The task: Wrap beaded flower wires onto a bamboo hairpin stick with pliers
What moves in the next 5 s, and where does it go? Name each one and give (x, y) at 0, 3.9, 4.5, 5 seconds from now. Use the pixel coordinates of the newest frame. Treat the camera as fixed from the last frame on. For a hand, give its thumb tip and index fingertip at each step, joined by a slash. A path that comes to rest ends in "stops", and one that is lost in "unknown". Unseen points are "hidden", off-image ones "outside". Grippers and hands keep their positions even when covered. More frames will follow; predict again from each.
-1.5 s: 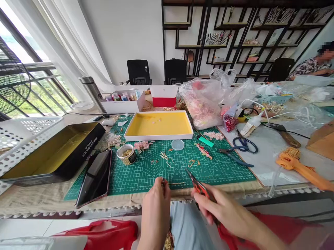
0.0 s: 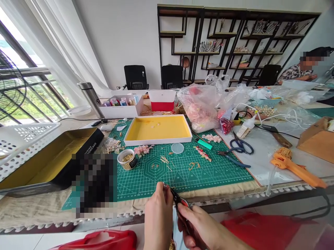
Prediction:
red-handled pliers: (181, 203) (178, 181) (196, 176) (194, 201)
gold wired hair ornament: (172, 236) (163, 190) (170, 215) (169, 215)
right hand: (179, 203)/(180, 227) (190, 186)/(192, 184) (199, 181)/(190, 178) (200, 208)/(184, 183)

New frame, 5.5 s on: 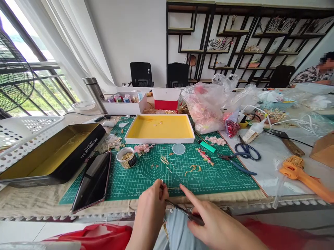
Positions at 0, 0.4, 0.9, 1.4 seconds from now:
red-handled pliers: (189, 215) (190, 217) (200, 207) (176, 215)
right hand: (195, 225)/(183, 185) (193, 229)/(186, 188) (194, 217)/(192, 189) (180, 207)/(168, 228)

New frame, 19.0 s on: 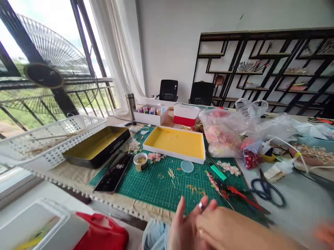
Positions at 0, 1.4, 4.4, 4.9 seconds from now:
left hand: (186, 197)/(204, 200) (155, 204)/(172, 198) unknown
right hand: (197, 236)/(207, 247) (166, 246)/(163, 249) (257, 141)/(259, 139) (270, 135)/(272, 135)

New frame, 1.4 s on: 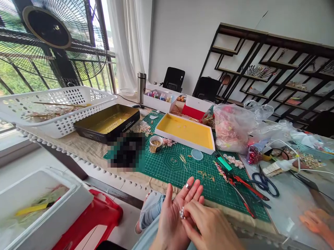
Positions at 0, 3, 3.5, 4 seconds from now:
handful of pearl beads: (182, 213) hidden hidden (208, 190)
right hand: (188, 217)/(185, 219) (258, 141)/(259, 140) (273, 137)/(274, 138) (248, 178)/(250, 181)

